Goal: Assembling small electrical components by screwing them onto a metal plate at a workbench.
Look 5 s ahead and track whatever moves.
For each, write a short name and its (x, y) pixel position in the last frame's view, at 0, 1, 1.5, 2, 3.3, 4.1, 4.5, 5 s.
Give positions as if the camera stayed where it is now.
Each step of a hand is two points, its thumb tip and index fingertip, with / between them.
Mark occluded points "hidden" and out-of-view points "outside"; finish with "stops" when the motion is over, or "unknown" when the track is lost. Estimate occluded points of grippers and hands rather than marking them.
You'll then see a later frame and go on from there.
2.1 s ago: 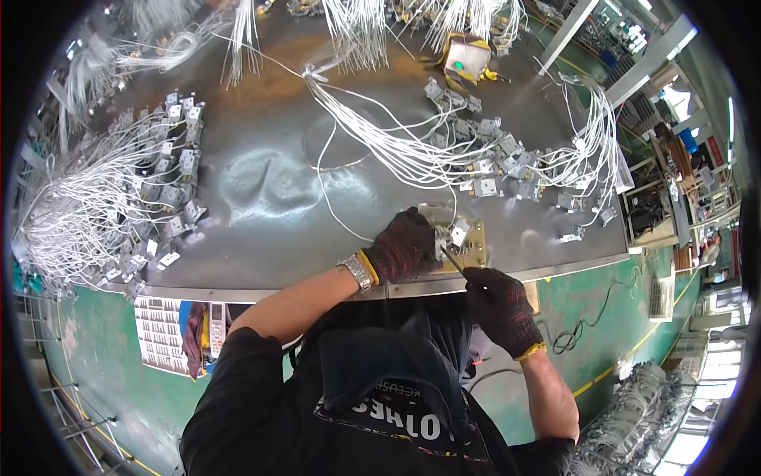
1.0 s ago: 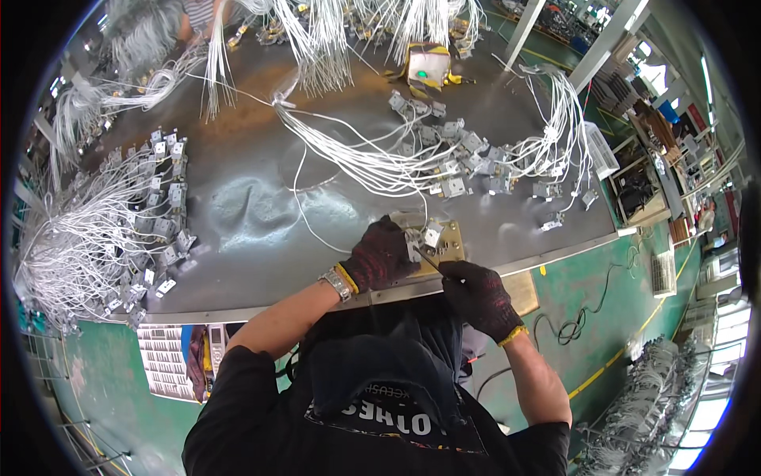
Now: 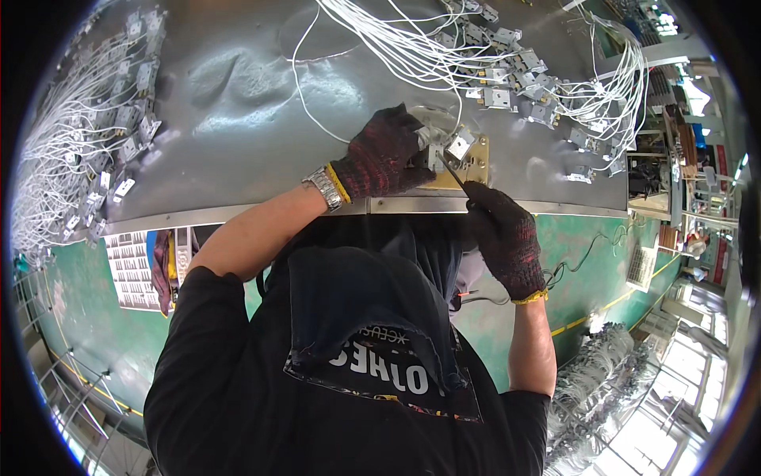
green-handled screwdriver: (461, 186) (460, 183) (461, 182) (435, 131) (444, 143) (445, 145) (446, 139) (461, 190)
wired metal electrical component: (455, 146) (457, 146) (457, 143) (366, 126) (426, 146) (424, 149) (430, 144) (435, 152)
left hand: (431, 170)/(441, 134) (428, 173)/(432, 144) (432, 173)/(445, 138) (380, 156)/(377, 129) (421, 162)/(429, 115) (430, 153)/(417, 116) (420, 170)/(433, 136) (421, 167)/(436, 149)
right hand: (477, 212)/(471, 184) (472, 209)/(469, 186) (473, 208)/(470, 181) (432, 150)/(455, 128) (429, 157)/(419, 170) (434, 156)/(415, 169) (436, 153)/(421, 160) (475, 220)/(470, 188)

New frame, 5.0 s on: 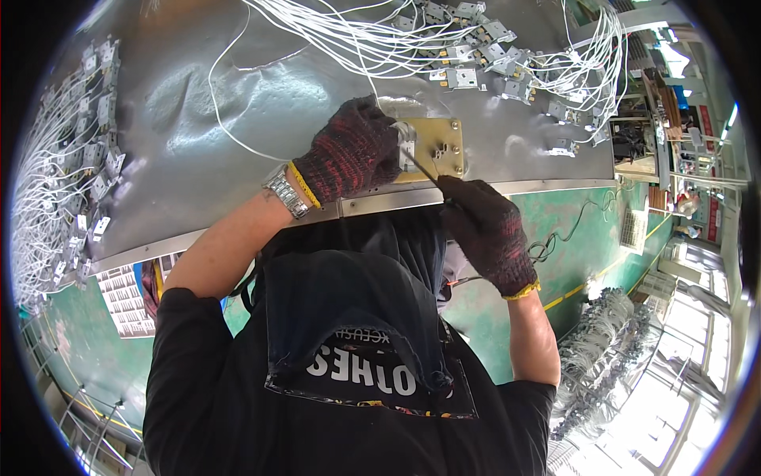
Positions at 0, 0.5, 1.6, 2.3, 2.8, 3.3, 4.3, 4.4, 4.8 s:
green-handled screwdriver: (435, 181) (435, 183) (435, 175) (426, 192) (394, 208) (489, 95) (426, 147) (420, 149) (392, 150)
wired metal electrical component: (404, 143) (404, 145) (408, 143) (391, 158) (349, 174) (339, 185) (316, 213) stops
wired metal electrical component: (461, 79) (461, 79) (461, 79) (461, 79) (461, 79) (461, 79) (395, 143) (392, 146) (392, 128)
left hand: (392, 159)/(405, 140) (395, 159)/(404, 139) (399, 157)/(410, 135) (378, 183)/(389, 139) (336, 192)/(339, 151) (334, 194)/(324, 150) (366, 175)/(382, 127) (365, 174)/(380, 129) (383, 158)/(405, 124)
right hand: (453, 211)/(444, 178) (449, 218)/(444, 191) (453, 207)/(444, 179) (431, 220)/(434, 191) (401, 223)/(406, 208) (465, 99)/(472, 86) (399, 161)/(411, 158) (396, 164)/(408, 159) (385, 165)/(392, 152)

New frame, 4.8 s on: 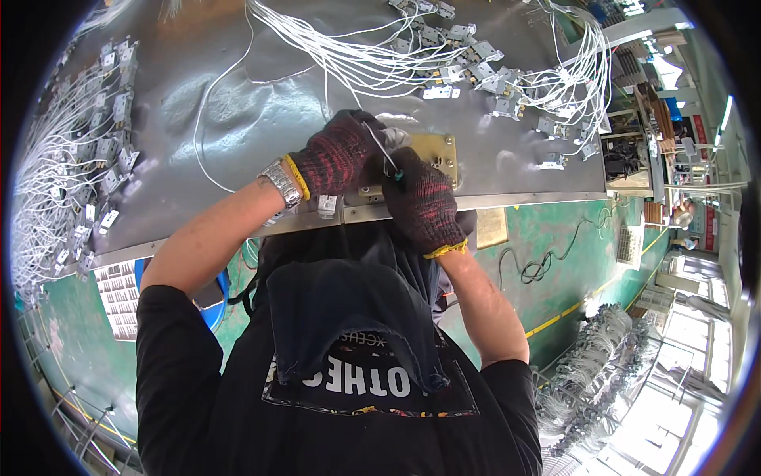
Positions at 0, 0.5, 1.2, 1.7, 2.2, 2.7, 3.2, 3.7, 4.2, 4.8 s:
green-handled screwdriver: (391, 163) (430, 177) (417, 182) (430, 187) (462, 101) (426, 127) (428, 149) (379, 177) (430, 181) (423, 185)
wired metal electrical component: (391, 140) (400, 156) (400, 146) (402, 154) (376, 172) (335, 202) stops
wired metal electrical component: (438, 93) (438, 93) (438, 93) (438, 93) (438, 93) (387, 127) (399, 152) (394, 140) (398, 155) (402, 151)
left hand: (383, 172)/(403, 140) (390, 174)/(398, 149) (385, 176)/(401, 146) (388, 179)/(402, 148) (337, 191)/(309, 169) (367, 150)/(359, 126) (368, 189)/(360, 158) (390, 163)/(396, 139) (389, 176)/(401, 148) (390, 173)/(404, 148)
right hand: (385, 176)/(391, 164) (444, 205)/(439, 177) (428, 215)/(423, 188) (439, 217)/(437, 185) (442, 111)/(448, 102) (392, 144)/(384, 145) (406, 168)/(417, 154) (377, 194)/(379, 165) (443, 211)/(439, 183) (440, 213)/(432, 189)

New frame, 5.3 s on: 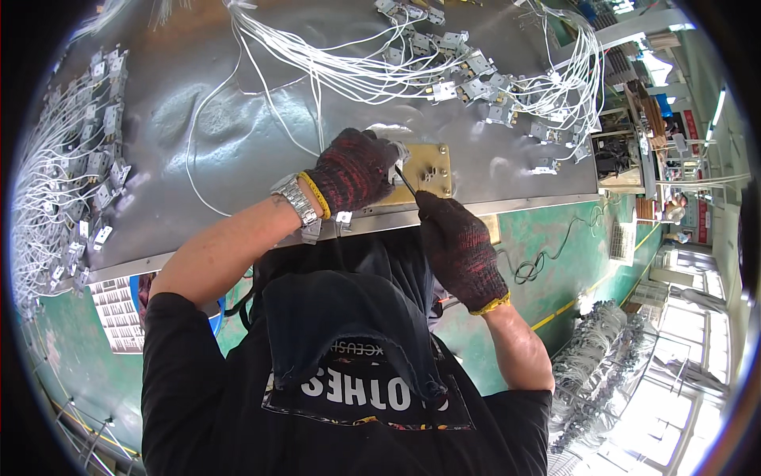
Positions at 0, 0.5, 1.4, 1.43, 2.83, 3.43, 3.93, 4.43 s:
green-handled screwdriver: (414, 193) (470, 144) (439, 171) (436, 172) (427, 195) (420, 198) (425, 202) (436, 194)
wired metal electrical component: (396, 162) (358, 184) hidden hidden hidden hidden hidden hidden
wired metal electrical component: (444, 92) (444, 92) (398, 168) (396, 171) (398, 171) (400, 165) (402, 170) (398, 171)
left hand: (388, 185)/(396, 158) (368, 224)/(355, 185) (358, 194)/(377, 143) (357, 199)/(375, 148) (386, 190)/(392, 163) (384, 189)/(399, 160) (388, 183)/(396, 164) (384, 192)/(386, 163)
right hand: (430, 221)/(422, 195) (447, 165)/(456, 137) (404, 188)/(411, 177) (403, 189)/(410, 177) (443, 221)/(436, 194) (437, 224)/(432, 202) (442, 227)/(435, 203) (445, 222)/(440, 190)

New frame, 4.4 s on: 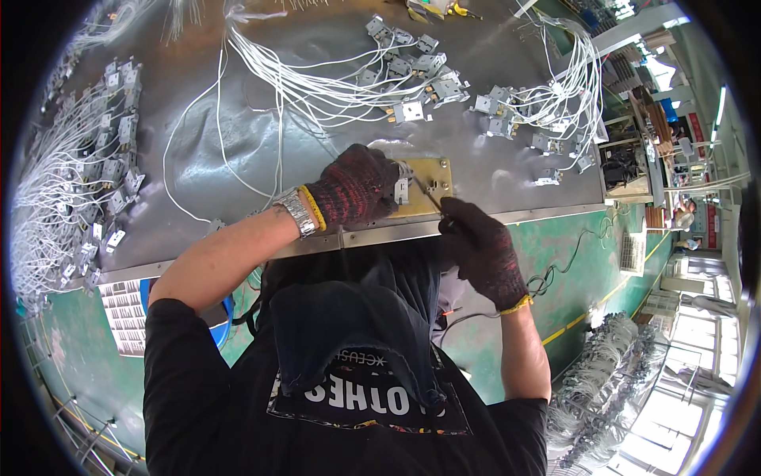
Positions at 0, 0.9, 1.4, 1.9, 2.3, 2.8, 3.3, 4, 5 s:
green-handled screwdriver: (439, 208) (443, 150) (419, 178) (388, 186) (443, 182) (436, 160) (439, 182) (443, 218) (430, 216)
wired metal electrical component: (402, 186) (369, 243) stops
wired metal electrical component: (408, 112) (396, 145) (379, 182) (369, 166) hidden hidden hidden (401, 186) (406, 185)
left hand: (390, 206)/(392, 179) (371, 201)/(353, 155) (361, 224)/(370, 168) (365, 192)/(365, 166) (402, 191)/(390, 170) (414, 198)/(403, 171) (414, 186)/(402, 167) (407, 203)/(403, 184) (404, 201)/(402, 181)
right hand: (447, 235)/(442, 204) (405, 162)/(412, 151) (394, 196)/(400, 190) (377, 203)/(383, 193) (414, 190)/(420, 186) (416, 179)/(421, 176) (429, 219)/(423, 206) (454, 240)/(453, 217) (440, 239)/(435, 218)

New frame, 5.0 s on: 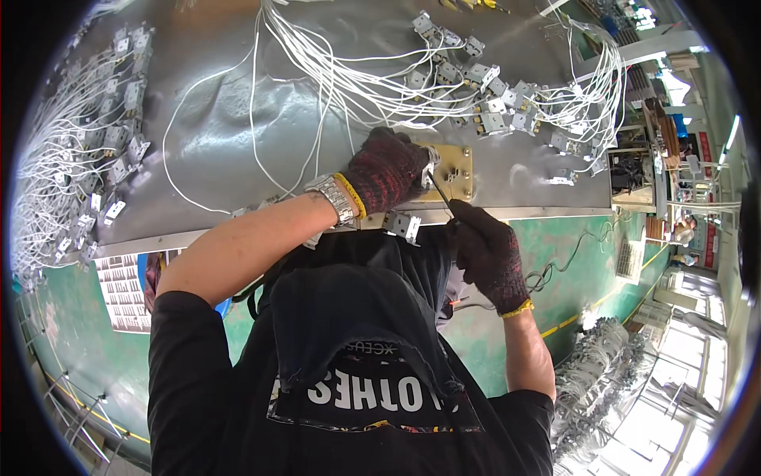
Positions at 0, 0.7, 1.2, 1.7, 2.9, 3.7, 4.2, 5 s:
green-handled screwdriver: (448, 203) (518, 159) (458, 154) (458, 162) (427, 181) (448, 206) (450, 199) (469, 194)
wired metal electrical component: hidden (474, 136) (436, 149) (422, 167) (421, 162) (420, 171) (423, 164) (419, 169)
left hand: (419, 185)/(419, 165) (397, 199)/(367, 177) (405, 174)/(411, 137) (399, 191)/(405, 149) (406, 181)/(422, 159) (404, 187)/(423, 161) (408, 183)/(410, 160) (422, 195)/(420, 161)
right hand: (458, 228)/(452, 205) (493, 165)/(500, 146) (443, 166)/(446, 164) (435, 178)/(437, 170) (415, 194)/(423, 181) (458, 237)/(456, 206) (458, 224)/(455, 198) (455, 217)/(453, 195)

